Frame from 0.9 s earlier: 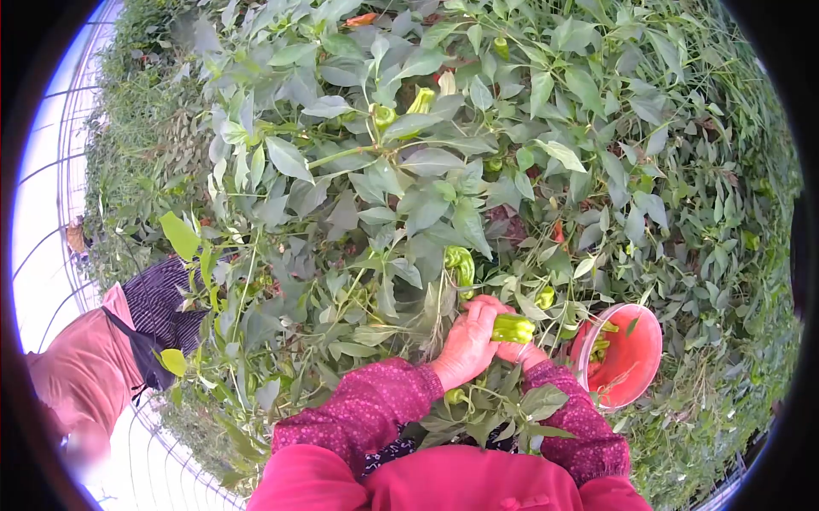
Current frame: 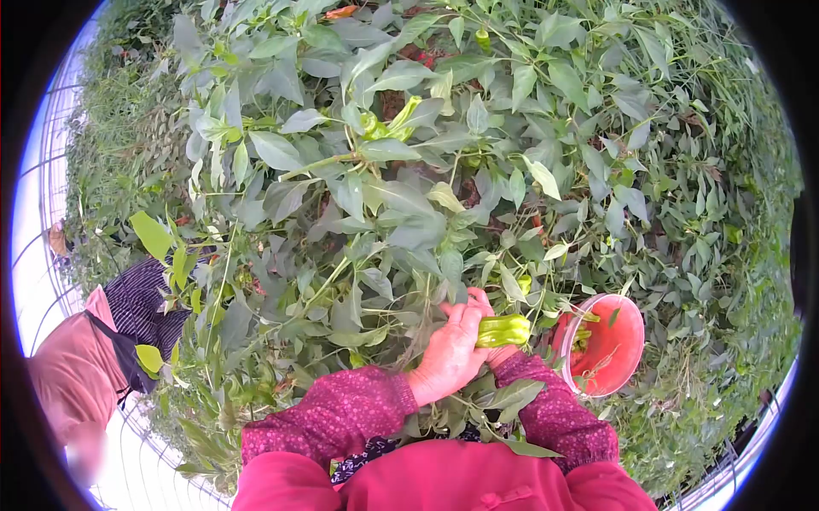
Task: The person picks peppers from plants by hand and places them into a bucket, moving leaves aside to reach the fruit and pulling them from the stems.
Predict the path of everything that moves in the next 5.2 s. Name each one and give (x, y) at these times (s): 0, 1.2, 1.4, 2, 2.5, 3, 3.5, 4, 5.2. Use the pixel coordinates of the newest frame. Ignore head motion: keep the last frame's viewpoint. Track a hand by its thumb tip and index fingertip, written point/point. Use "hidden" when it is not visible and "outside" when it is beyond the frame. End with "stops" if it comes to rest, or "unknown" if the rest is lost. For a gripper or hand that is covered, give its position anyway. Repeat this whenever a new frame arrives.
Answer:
light green pepper: (503, 331) (503, 286) (481, 298) (394, 289) (405, 295) (413, 299) (420, 302) (467, 318) (577, 480)
left hand: (482, 348)/(480, 315) (447, 249)/(449, 234) (267, 162)/(267, 159) (308, 258)/(306, 256) (266, 239)/(263, 233) (278, 217)/(274, 215) (283, 224)/(279, 221) (264, 240)/(265, 238) (555, 407)/(542, 380)
right hand: (450, 322)/(440, 303) (505, 269)/(492, 264) (479, 296)/(472, 280) (390, 301)/(380, 262) (408, 310)/(402, 282) (413, 309)/(411, 285) (419, 315)/(421, 291) (452, 332)/(461, 298) (599, 476)/(599, 447)

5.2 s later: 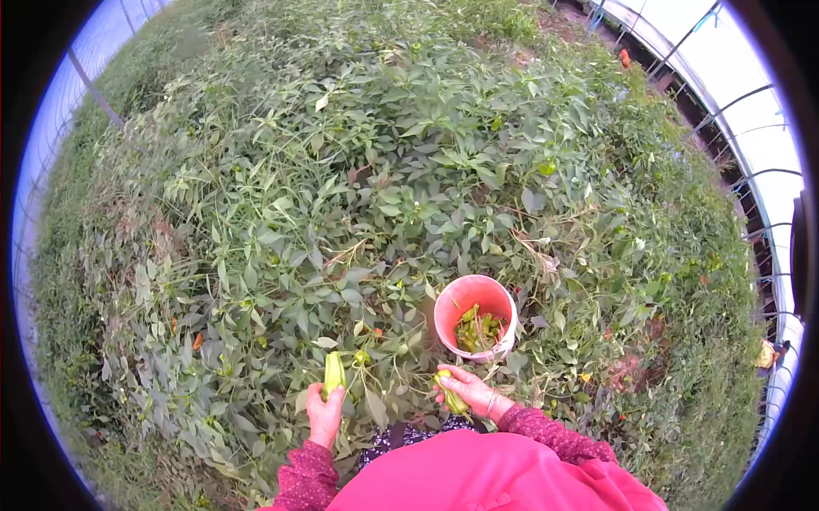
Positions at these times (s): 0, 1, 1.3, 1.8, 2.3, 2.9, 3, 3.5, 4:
light green pepper: (452, 393) (497, 378) hidden hidden hidden hidden hidden hidden hidden
long pale green pepper: (334, 376) (490, 365) hidden hidden hidden hidden hidden hidden hidden
left hand: (339, 390)/(329, 388) (467, 406)/(453, 389) (458, 407)/(448, 398) (451, 412)/(440, 403) (450, 415)/(441, 406) (454, 415)/(445, 405) (451, 415)/(442, 406) (443, 413)/(433, 405) (429, 400)/(421, 394)
right hand: (444, 379)/(439, 370) (507, 363)/(505, 356) (511, 368)/(508, 362) (520, 386)/(517, 386) (523, 382)/(519, 381) stops

